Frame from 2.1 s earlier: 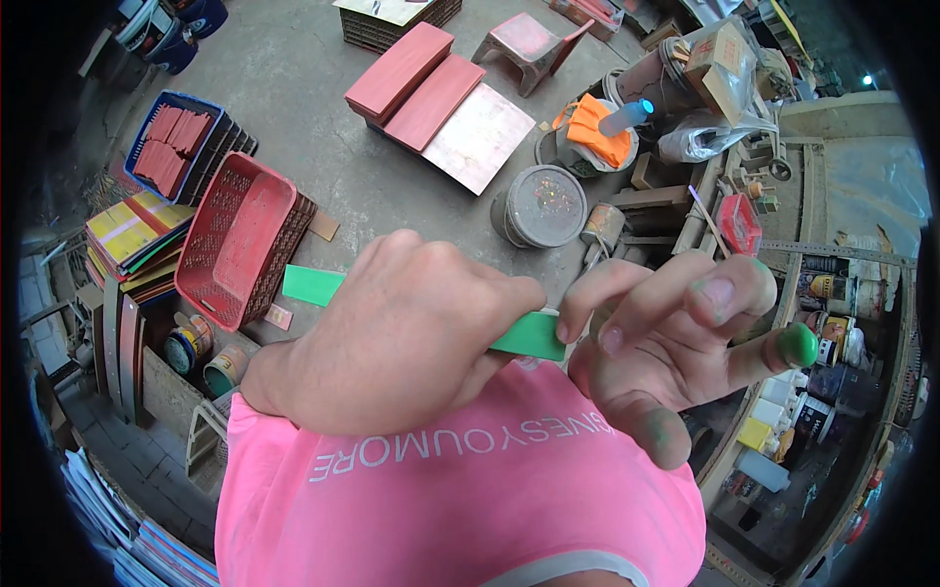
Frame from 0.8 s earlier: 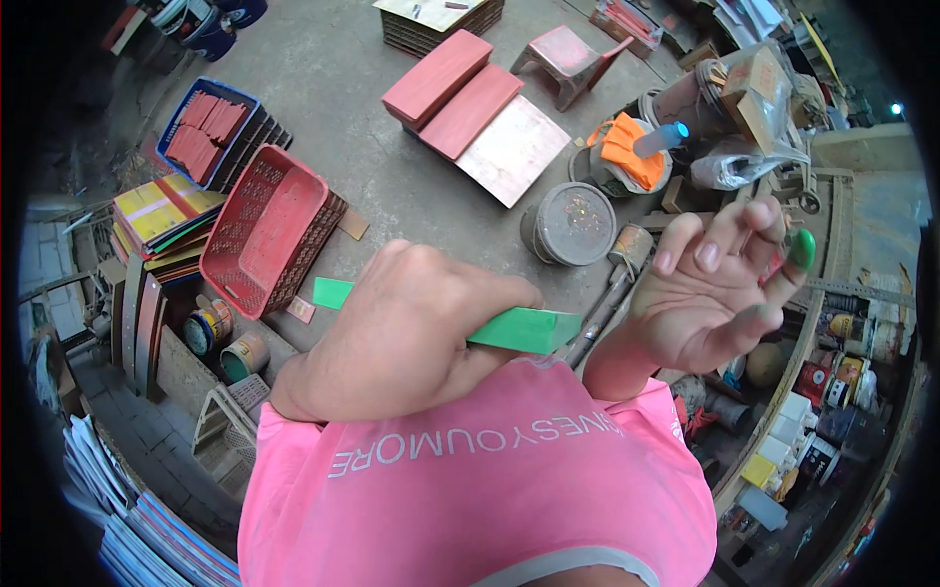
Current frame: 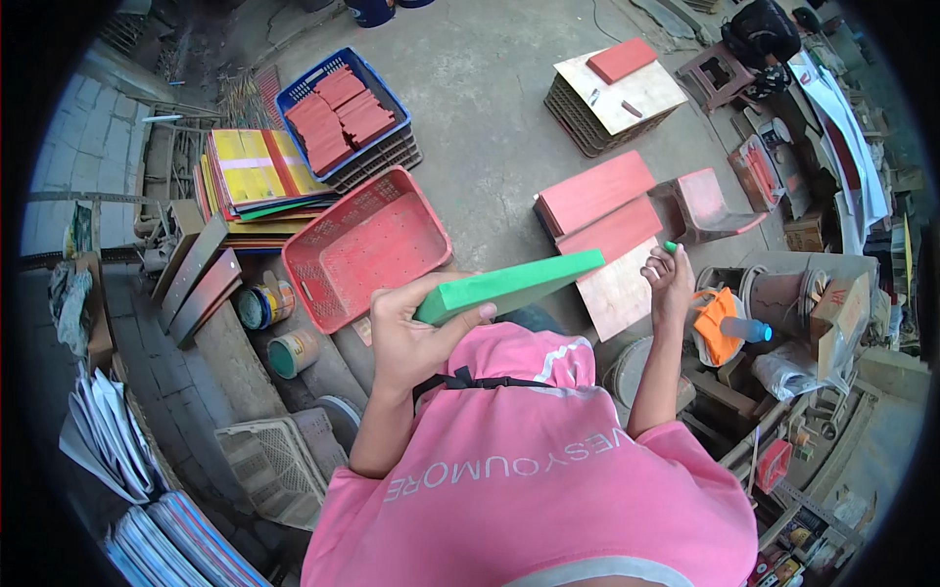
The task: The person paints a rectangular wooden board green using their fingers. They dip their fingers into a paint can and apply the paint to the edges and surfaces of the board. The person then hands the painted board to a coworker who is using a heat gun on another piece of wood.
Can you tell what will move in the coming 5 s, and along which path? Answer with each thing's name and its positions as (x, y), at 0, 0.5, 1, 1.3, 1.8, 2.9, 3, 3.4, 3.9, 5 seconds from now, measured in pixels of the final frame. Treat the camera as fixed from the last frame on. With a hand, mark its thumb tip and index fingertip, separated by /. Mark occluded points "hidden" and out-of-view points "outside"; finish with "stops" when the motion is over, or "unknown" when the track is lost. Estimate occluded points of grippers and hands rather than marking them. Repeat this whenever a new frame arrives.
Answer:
green painted wooden board: (510, 288) (486, 12) outside outside outside outside stops
left hand: (487, 311)/(476, 283) (472, 21)/(462, 12) outside outside outside outside stops
right hand: (682, 249)/(666, 246) (575, 48)/(547, 51) outside outside outside outside outside outside outside outside

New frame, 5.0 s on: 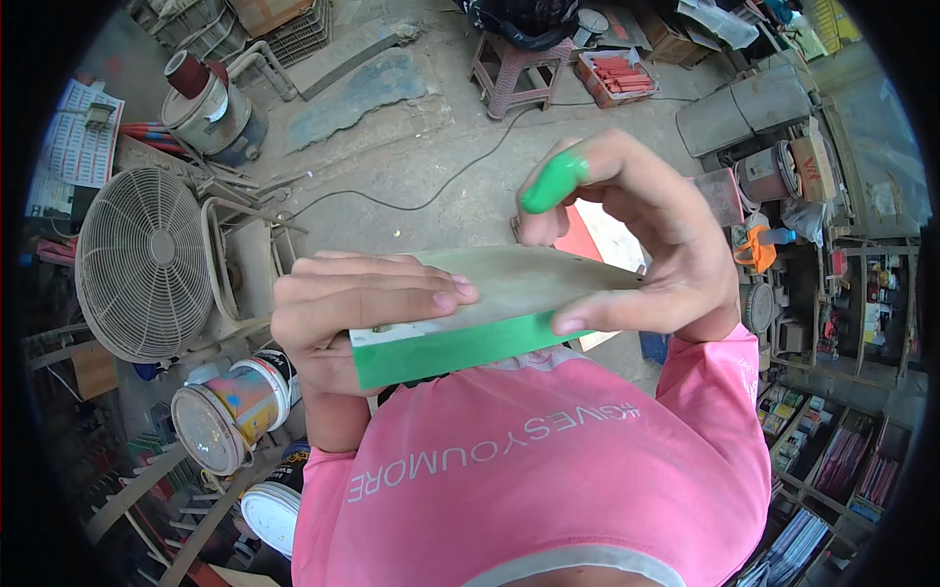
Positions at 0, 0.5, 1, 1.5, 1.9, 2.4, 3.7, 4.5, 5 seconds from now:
green painted wooden board: (496, 301) (487, 292) (487, 274) (498, 255) (500, 271) (491, 289) (491, 280) (499, 261) (485, 269)
left hand: (428, 331)/(443, 300) (423, 323)/(431, 287) (446, 316)/(427, 274) (463, 317)/(447, 277) (465, 340)/(447, 290) (455, 379)/(434, 309) (459, 381)/(448, 311) (476, 360)/(471, 298) (464, 356)/(473, 333)
right hand: (559, 330)/(548, 196) (558, 297)/(526, 170) (694, 485)/(828, 265) (814, 368)/(805, 123) (686, 399)/(588, 262) (688, 424)/(592, 300) (722, 454)/(771, 373) (696, 447)/(760, 363) (734, 437)/(794, 308)

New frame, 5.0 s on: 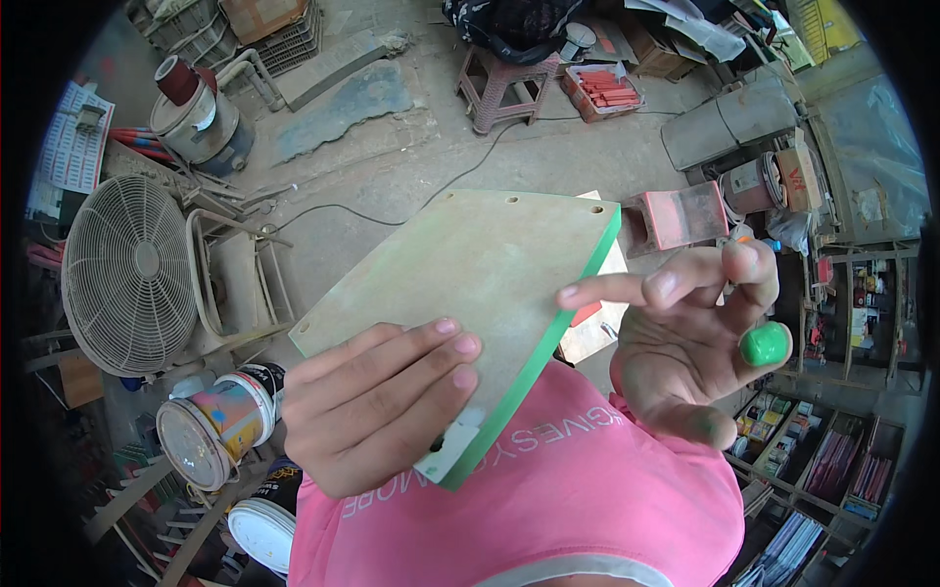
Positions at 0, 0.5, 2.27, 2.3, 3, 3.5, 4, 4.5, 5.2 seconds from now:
green painted wooden board: (470, 301) (463, 313) (443, 243) (443, 243) (422, 277) (405, 285) (409, 272) (409, 231) (402, 227)
left hand: (449, 387)/(458, 367) (441, 396)/(449, 382) (361, 270)/(352, 229) (361, 272)/(351, 231) (345, 292)/(343, 259) (333, 292)/(336, 268) (338, 282)/(341, 257) (345, 244)/(347, 223) (355, 276)/(354, 248)
right hand: (720, 463)/(783, 345) (758, 433)/(828, 264) (502, 324)/(512, 202) (505, 327)/(514, 203) (495, 387)/(523, 270) (500, 367)/(528, 248) (511, 332)/(547, 230) (500, 287)/(522, 193) (509, 276)/(482, 193)

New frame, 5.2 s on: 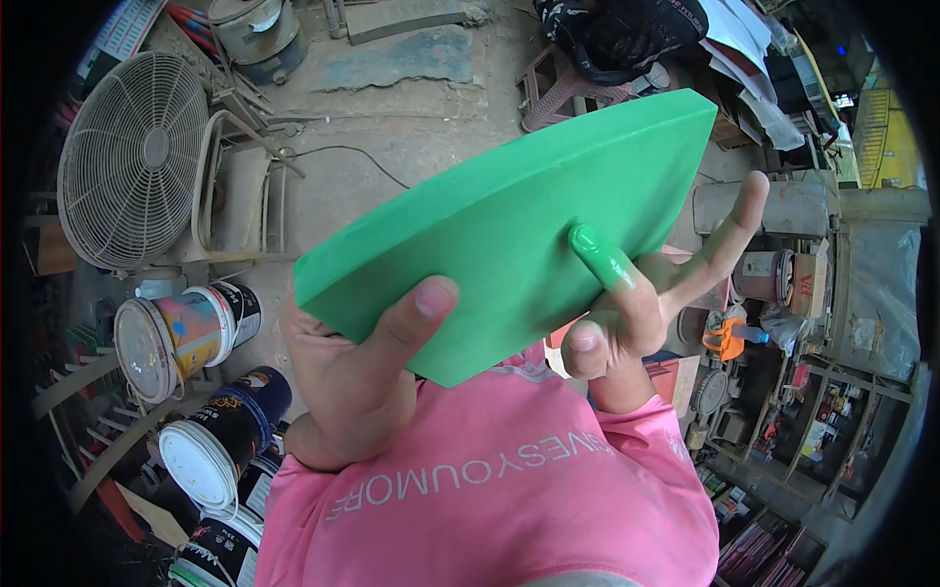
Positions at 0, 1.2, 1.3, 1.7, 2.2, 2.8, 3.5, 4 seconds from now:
green painted wooden board: (511, 247) (444, 310) (440, 311) (445, 292) (480, 238) (476, 207) (381, 33) outside
left hand: (436, 287)/(436, 246) (378, 327)/(387, 297) (375, 326)/(384, 296) (359, 291)/(373, 261) (379, 196)/(418, 181) (378, 162)/(413, 147) (318, 23)/(343, 19) outside
right hand: (596, 335)/(593, 234) (558, 377)/(553, 257) (548, 370)/(547, 254) (670, 366)/(668, 257) (532, 376)/(534, 309) (488, 350)/(494, 316) (373, 98)/(391, 87) (322, 28)/(341, 29)

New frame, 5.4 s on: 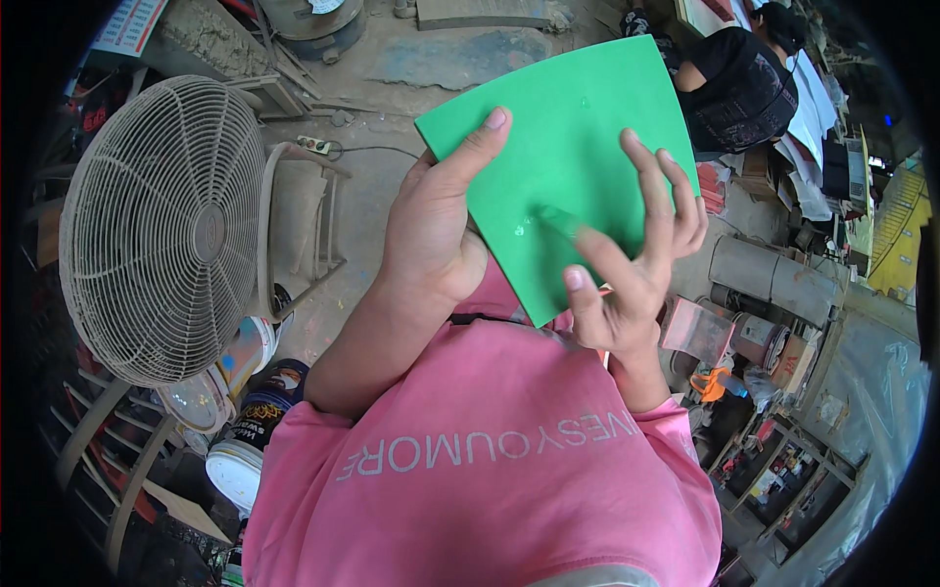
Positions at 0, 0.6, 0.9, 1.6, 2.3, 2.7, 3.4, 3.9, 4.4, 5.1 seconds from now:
green painted wooden board: (566, 169) (549, 168) (543, 171) (548, 96) outside outside outside outside hidden hidden
left hand: (496, 115)/(511, 109) (468, 123)/(500, 116) (458, 128)/(493, 119) (476, 60)/(505, 63) outside outside outside unknown
right hand: (570, 263)/(565, 233) (546, 315)/(582, 238) (529, 314)/(556, 246) (574, 188)/(612, 107) outside outside outside unknown

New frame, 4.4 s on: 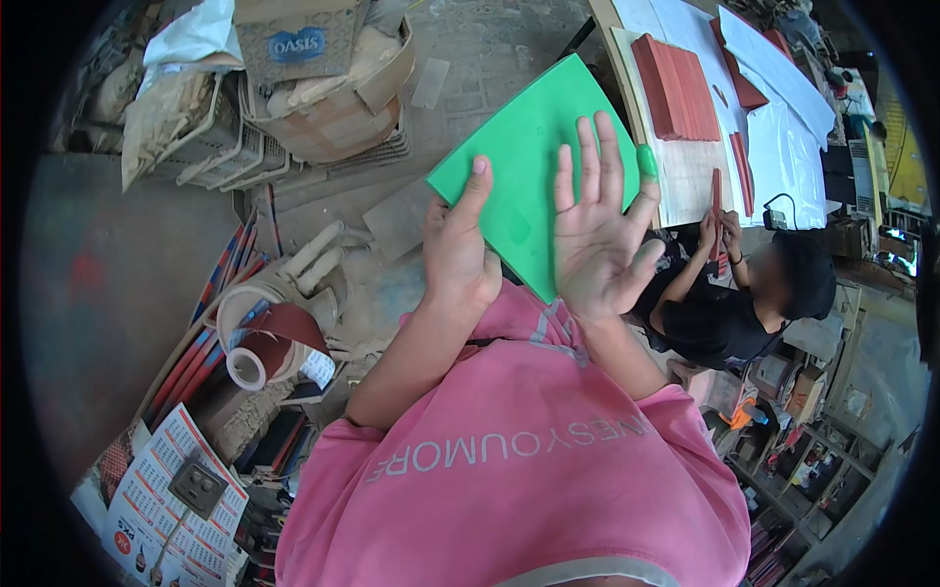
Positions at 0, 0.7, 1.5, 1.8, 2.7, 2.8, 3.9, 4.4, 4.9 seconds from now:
green painted wooden board: (536, 176) (598, 52) outside outside hidden hidden hidden hidden hidden
left hand: (477, 158)/(489, 149) (558, 23)/(557, 28) outside outside unknown
right hand: (673, 243)/(649, 137) (729, 33)/outside outside outside unknown

